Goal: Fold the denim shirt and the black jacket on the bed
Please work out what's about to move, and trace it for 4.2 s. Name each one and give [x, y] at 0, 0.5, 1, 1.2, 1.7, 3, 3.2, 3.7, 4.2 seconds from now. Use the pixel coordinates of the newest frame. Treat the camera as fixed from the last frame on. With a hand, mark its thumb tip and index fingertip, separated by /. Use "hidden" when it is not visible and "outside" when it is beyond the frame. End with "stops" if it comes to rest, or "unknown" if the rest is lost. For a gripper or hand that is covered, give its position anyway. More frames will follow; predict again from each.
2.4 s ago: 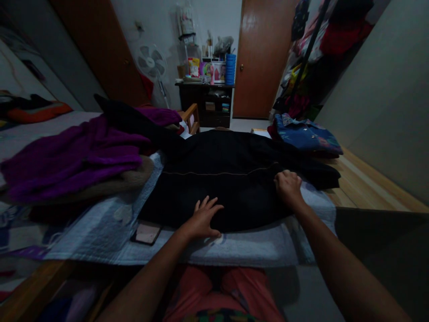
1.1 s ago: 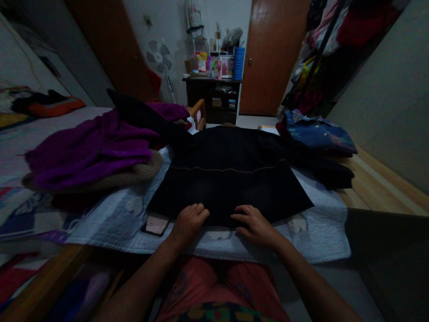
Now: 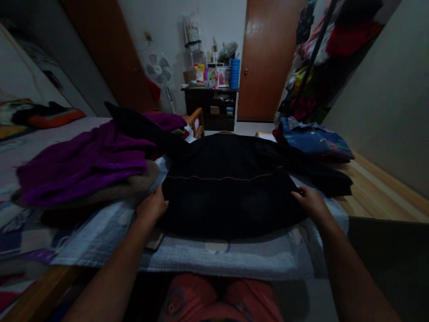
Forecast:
left hand: [167, 200]/[162, 190] [167, 192]/[167, 196] [156, 201]/[156, 191] [153, 198]/[156, 193] [167, 192]/[168, 189] [162, 200]/[164, 196] [208, 210]/[210, 200] [220, 214]/[222, 205] [239, 182]/[237, 172]
right hand: [291, 192]/[292, 192] [298, 191]/[293, 192] [295, 192]/[294, 194] [291, 194]/[292, 196] [291, 185]/[288, 185] [297, 207]/[299, 196] [292, 195]/[298, 183] [280, 172]/[278, 172] [287, 153]/[286, 154]

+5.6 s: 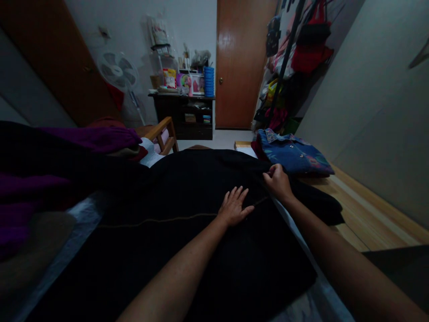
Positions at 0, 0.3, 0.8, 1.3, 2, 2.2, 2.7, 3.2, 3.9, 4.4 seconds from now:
right hand: [264, 173]/[266, 170] [251, 179]/[255, 184] [257, 181]/[260, 183] [256, 182]/[261, 185] [187, 187]/[192, 176] [188, 190]/[195, 180] unknown

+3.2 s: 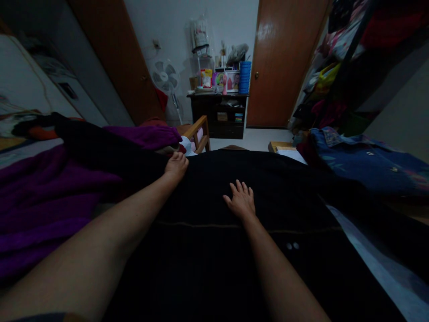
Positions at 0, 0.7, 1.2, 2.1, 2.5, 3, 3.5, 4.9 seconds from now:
black jacket: [233, 223] [233, 224] [231, 224] [231, 224] [232, 224] [234, 225] [234, 226] [239, 230]
left hand: [184, 163]/[188, 163] [209, 173]/[199, 167] [226, 168]/[219, 159] [230, 174]/[224, 164] [208, 194]/[200, 181] [186, 192]/[187, 188] [171, 192]/[167, 194] unknown
right hand: [224, 195]/[231, 184] [224, 195]/[230, 184] [224, 195]/[230, 183] [225, 196]/[230, 183] [225, 195]/[231, 184] [225, 196]/[231, 184] [216, 202]/[218, 187] [192, 222]/[190, 222]

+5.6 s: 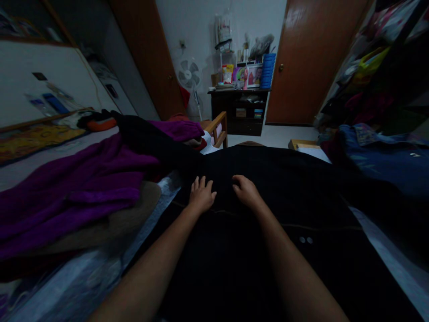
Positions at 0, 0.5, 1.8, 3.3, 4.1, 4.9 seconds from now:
left hand: [215, 193]/[212, 182] [218, 181]/[213, 174] [247, 201]/[240, 186] [272, 229]/[266, 205] [221, 231]/[219, 209] [253, 274]/[252, 241]
right hand: [234, 187]/[231, 180] [246, 184]/[251, 179] [325, 186]/[327, 189] [339, 196]/[344, 202] [340, 212]/[355, 215] [364, 254]/[379, 243]

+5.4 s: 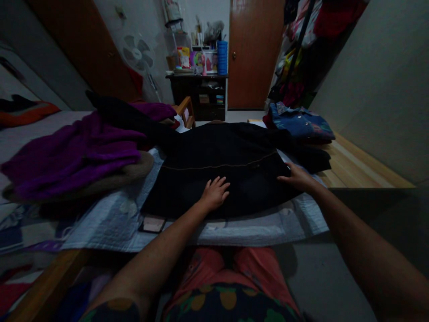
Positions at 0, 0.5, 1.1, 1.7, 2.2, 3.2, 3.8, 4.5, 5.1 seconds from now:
left hand: [229, 193]/[230, 184] [231, 198]/[229, 184] [226, 199]/[227, 191] [220, 180]/[219, 168] [220, 161]/[219, 157] [228, 149]/[224, 142] [228, 149]/[224, 142] unknown
right hand: [277, 176]/[282, 164] [285, 175]/[285, 170] [225, 179]/[222, 172] [222, 164]/[224, 158] [223, 151]/[225, 146] [246, 139]/[248, 133] [240, 120]/[243, 123] [244, 121]/[245, 122] [228, 131]/[233, 129]

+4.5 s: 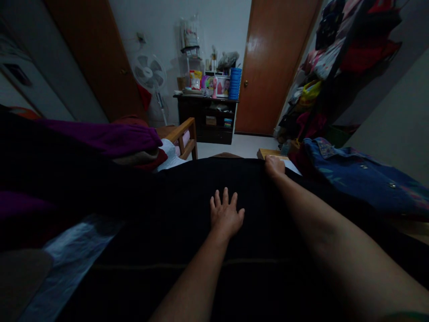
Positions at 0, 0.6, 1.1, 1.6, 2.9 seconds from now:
right hand: [267, 161]/[266, 161] [241, 172]/[248, 168] [248, 173]/[254, 169] [233, 192]/[236, 183] [219, 197]/[221, 184]

